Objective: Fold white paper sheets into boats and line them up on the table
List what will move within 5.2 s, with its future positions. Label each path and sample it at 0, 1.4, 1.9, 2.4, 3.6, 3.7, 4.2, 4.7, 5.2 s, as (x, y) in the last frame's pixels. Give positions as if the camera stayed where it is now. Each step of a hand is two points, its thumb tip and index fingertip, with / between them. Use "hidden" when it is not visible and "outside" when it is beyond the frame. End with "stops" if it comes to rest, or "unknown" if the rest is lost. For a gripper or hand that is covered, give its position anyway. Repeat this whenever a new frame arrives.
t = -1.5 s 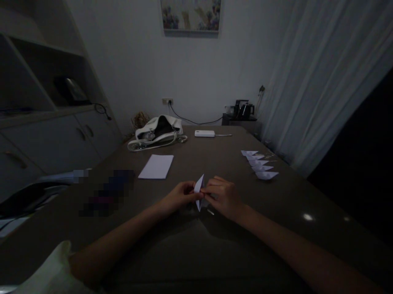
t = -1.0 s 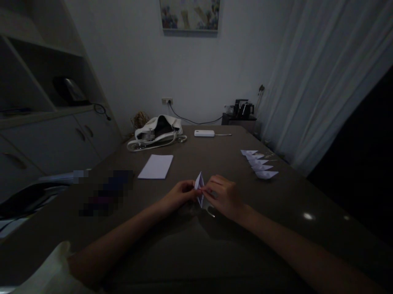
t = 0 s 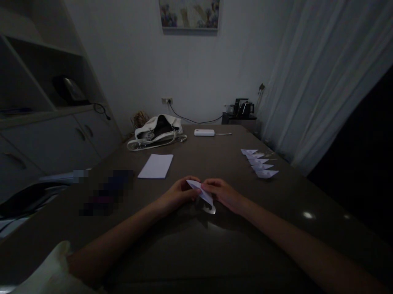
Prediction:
white paper boat: (201, 192) (200, 183) (198, 178) (199, 183) (198, 191) stops
left hand: (202, 191)/(200, 184) (197, 184)/(200, 183) (198, 184)/(195, 186) (197, 182)/(193, 180) (199, 189)/(200, 188) (198, 189)/(199, 188) (200, 186)/(200, 187) (202, 190)/(199, 188) (203, 187)/(199, 190)
right hand: (201, 185)/(204, 192) (204, 181)/(207, 188) (203, 183)/(204, 189) (206, 178)/(209, 187) (198, 193)/(198, 191) (198, 193)/(198, 191) (199, 189)/(199, 189) (201, 191)/(199, 189) (200, 187)/(201, 189)

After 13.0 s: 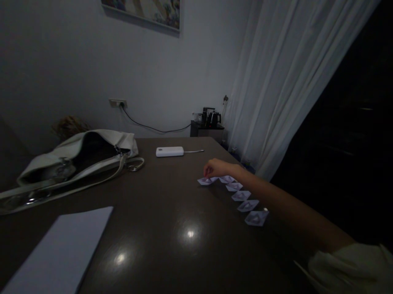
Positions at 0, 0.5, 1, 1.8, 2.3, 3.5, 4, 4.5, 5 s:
white paper sheet: (61, 249) (61, 249) (61, 249) (69, 244) (69, 247) (73, 236) (163, 241) (168, 254) (167, 274)
right hand: (208, 178)/(205, 178) (219, 172)/(215, 172) (219, 205)/(212, 203) (172, 268)/(160, 254) (171, 272)/(162, 254) (173, 274)/(161, 261) (182, 250)/(175, 229) (183, 256)/(180, 234) (186, 261)/(177, 260)

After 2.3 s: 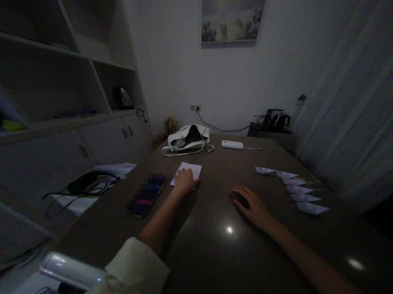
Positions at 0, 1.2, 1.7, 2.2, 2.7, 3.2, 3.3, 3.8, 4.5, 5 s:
white paper sheet: (188, 173) (191, 168) (235, 181) (237, 189) (235, 197) (234, 196) (234, 196) (234, 195) (233, 197) (236, 204)
left hand: (200, 179)/(191, 173) (190, 167)/(187, 171) (222, 175)/(223, 179) (229, 186)/(224, 180) (223, 186)/(225, 187) (232, 192)/(227, 183) (232, 192)/(227, 182) (233, 191)/(225, 182) (232, 193)/(227, 186) (230, 203)/(234, 200)
right hand: (236, 199)/(231, 190) (237, 201)/(230, 193) (246, 187)/(240, 181) (246, 190)/(243, 184) (246, 196)/(241, 193) (250, 197)/(239, 196) (251, 194)/(239, 190) (242, 195)/(239, 186) (241, 199)/(239, 187) (238, 204)/(236, 190)

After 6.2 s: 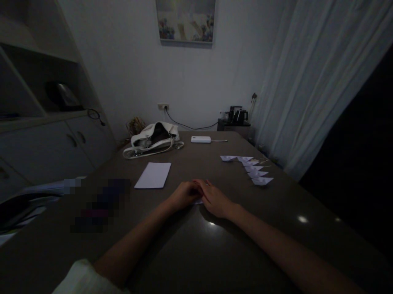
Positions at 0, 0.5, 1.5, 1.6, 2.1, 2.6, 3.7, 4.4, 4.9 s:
white paper sheet: (200, 201) (202, 195) (199, 195) (198, 195) (197, 196) (196, 199) (200, 198) (195, 193) (193, 193)
left hand: (199, 196)/(204, 197) (199, 197)/(205, 197) (194, 197)/(203, 194) (194, 196)/(204, 193) (195, 196)/(204, 193) (197, 197)/(203, 195) (201, 197)/(203, 197) (218, 193)/(216, 176) (218, 192)/(207, 178)
right hand: (203, 197)/(192, 181) (202, 197)/(195, 176) (193, 192)/(189, 176) (192, 192)/(188, 176) (192, 192)/(190, 176) (193, 193)/(194, 176) (206, 198)/(198, 187) (204, 203)/(191, 193) (204, 204)/(192, 191)

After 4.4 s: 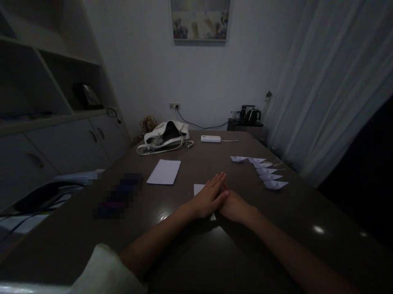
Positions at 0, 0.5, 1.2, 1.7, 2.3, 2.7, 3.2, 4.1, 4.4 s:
left hand: (228, 194)/(227, 176) (227, 192)/(217, 177) (224, 189)/(213, 179) (219, 190)/(208, 180) (214, 192)/(203, 180) (212, 196)/(200, 180) (213, 202)/(205, 183) (203, 205)/(199, 178) (202, 202)/(204, 186)
right hand: (213, 202)/(200, 191) (213, 203)/(201, 189) (215, 201)/(201, 188) (216, 199)/(206, 187) (216, 198)/(209, 187) (216, 198)/(209, 187) (212, 196)/(206, 184) (218, 194)/(216, 179) (217, 206)/(212, 184)

